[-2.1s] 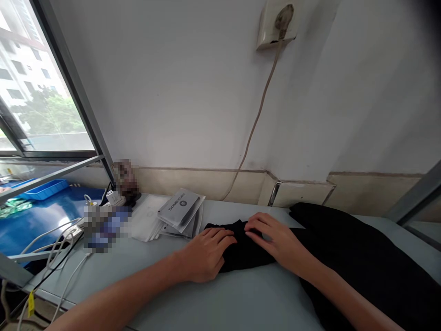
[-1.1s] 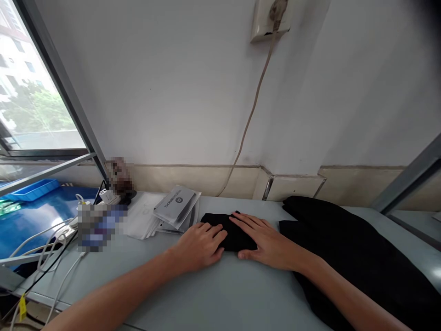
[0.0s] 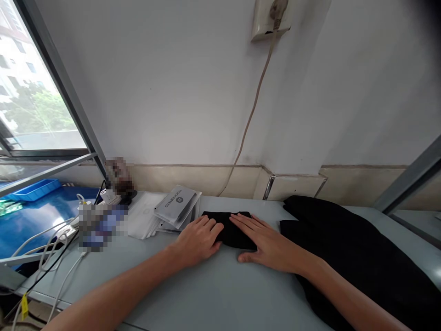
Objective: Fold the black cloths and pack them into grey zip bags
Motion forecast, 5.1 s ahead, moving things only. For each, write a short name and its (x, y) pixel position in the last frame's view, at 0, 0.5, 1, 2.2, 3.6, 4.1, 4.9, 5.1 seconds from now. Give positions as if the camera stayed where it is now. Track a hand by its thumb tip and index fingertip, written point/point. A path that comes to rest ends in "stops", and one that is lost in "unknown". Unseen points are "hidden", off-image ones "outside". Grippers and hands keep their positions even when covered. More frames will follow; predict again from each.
black cloth: (232, 231) (234, 240) (236, 236) (240, 231) (260, 256) (252, 251) (253, 259) (250, 252)
grey ROCKBROS zip bag: (143, 213) (143, 213) (143, 213) (146, 216) (205, 215) stops
left hand: (222, 242)/(221, 232) (222, 244)/(227, 231) (230, 251)/(223, 225) (154, 206)/(151, 205) (212, 227)/(210, 231) (211, 225)/(210, 229) (212, 224)/(211, 228) (214, 222)/(213, 228)
right hand: (238, 257)/(229, 219) (236, 237)/(228, 220) (242, 233)/(235, 209) (244, 229)/(236, 217) (245, 232)/(238, 213) (239, 222)/(237, 217) (238, 230)/(231, 211) (240, 225)/(234, 210)

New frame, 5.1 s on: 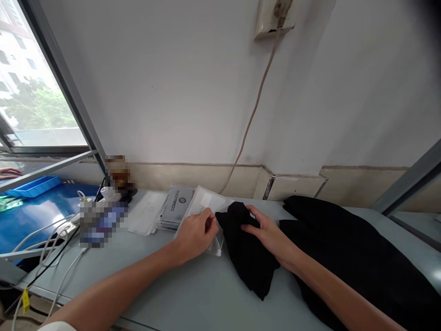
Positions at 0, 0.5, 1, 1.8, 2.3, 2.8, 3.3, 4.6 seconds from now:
black cloth: (249, 250) (250, 258) (255, 270) (252, 264) (252, 219) (237, 211) (247, 212) (248, 248)
grey ROCKBROS zip bag: (204, 211) (208, 217) (222, 226) (219, 225) (219, 224) (212, 216) (218, 227) (230, 275)
left hand: (214, 220)/(213, 226) (220, 229)/(220, 234) (230, 236)/(235, 234) (225, 225)/(220, 220) (223, 221)/(219, 214) (215, 209)/(211, 204) (215, 206)/(217, 213) (224, 225)/(203, 236)
right hand: (240, 224)/(235, 208) (238, 215)/(230, 217) (235, 219)/(226, 210) (232, 223)/(231, 218) (245, 213)/(246, 210) (242, 210)/(243, 218) (239, 217)/(233, 214) (241, 274)/(228, 264)

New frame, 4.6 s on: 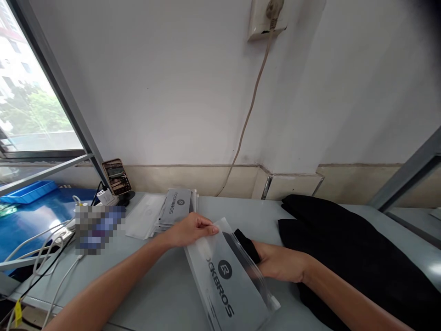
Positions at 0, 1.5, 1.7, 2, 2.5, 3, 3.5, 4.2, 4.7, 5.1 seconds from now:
black cloth: (247, 250) (249, 253) (242, 240) (246, 256) (245, 255) hidden hidden hidden hidden hidden
grey ROCKBROS zip bag: (229, 279) (239, 282) (231, 269) (235, 279) (235, 280) (226, 276) (223, 270) (230, 248) (240, 272) (248, 285)
left hand: (222, 227)/(202, 238) (227, 228)/(228, 236) (219, 219)/(220, 228) (223, 224)/(225, 232) (228, 233)/(223, 231) (222, 222)/(212, 227) (218, 216)/(214, 224) (218, 224)/(214, 218) (220, 245)/(202, 246) (230, 260)/(208, 255)
right hand: (240, 277)/(227, 268) (232, 266)/(228, 252) (230, 246)/(227, 244) (225, 239)/(236, 257) (224, 236)/(233, 248) (230, 250)/(216, 239) (225, 244)/(212, 245) (239, 224)/(238, 223) (237, 239)/(243, 243) (240, 248)/(256, 245)

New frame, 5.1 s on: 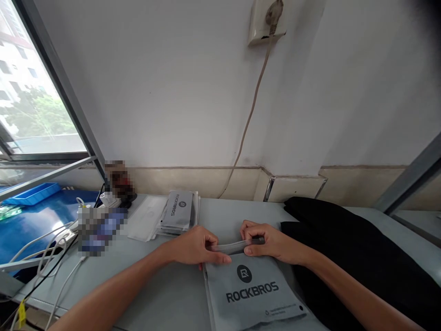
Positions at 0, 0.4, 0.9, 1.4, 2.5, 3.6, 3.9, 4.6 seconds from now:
grey ROCKBROS zip bag: (252, 289) (257, 293) (241, 260) (241, 269) (241, 259) (250, 259) (252, 242) (215, 207)
left hand: (232, 263)/(210, 258) (233, 268)/(228, 259) (228, 240)/(222, 242) (229, 246)/(213, 252) (223, 232)/(207, 242) (223, 237)/(212, 243) (217, 227)/(210, 235) (205, 202)/(210, 207)
right hand: (243, 251)/(259, 249) (244, 254)/(253, 248) (243, 227)/(242, 229) (239, 231)/(241, 234) (246, 212)/(251, 226) (251, 210)/(255, 221) (259, 204)/(261, 211) (239, 230)/(240, 229)

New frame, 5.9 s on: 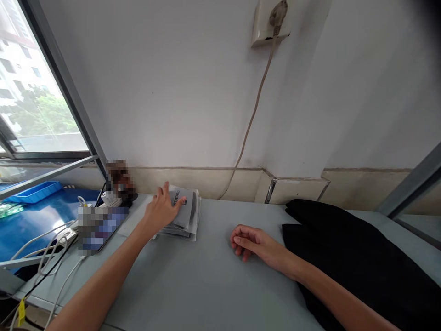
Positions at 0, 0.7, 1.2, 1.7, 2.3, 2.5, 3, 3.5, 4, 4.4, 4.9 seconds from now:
left hand: (183, 195)/(168, 182) (190, 200)/(191, 193) (192, 205)/(191, 193) (192, 206)/(191, 194) (192, 206)/(191, 195) (192, 206)/(191, 195) (192, 205)/(191, 195) (192, 205)/(191, 195) (191, 205)/(191, 195) (174, 195)/(175, 191) (163, 204)/(155, 203)

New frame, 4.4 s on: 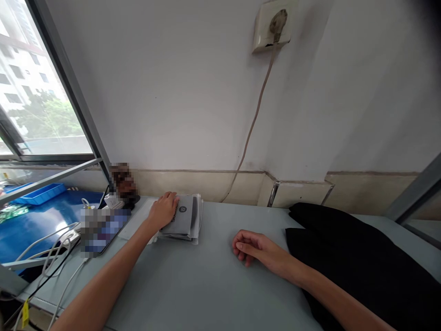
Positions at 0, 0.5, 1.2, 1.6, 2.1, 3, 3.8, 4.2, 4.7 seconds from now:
black cloth: (365, 257) (365, 257) (365, 257) (365, 257) (365, 258) (374, 268) (351, 275) (324, 267) (310, 241)
left hand: (177, 198)/(177, 194) (166, 206)/(157, 205) (165, 208)/(162, 209) (164, 207)/(164, 209) (167, 195)/(166, 199) (185, 203)/(183, 208) (236, 255)/(241, 233) (253, 230)/(241, 225) (220, 169)/(207, 169)
right hand: (235, 243)/(236, 251) (235, 243)/(236, 251) (235, 243)/(236, 252) (248, 225)/(250, 235) (291, 213)/(295, 219) (293, 209)/(294, 217) (279, 217)/(280, 220) (274, 192)/(281, 198) (292, 181)/(288, 186)

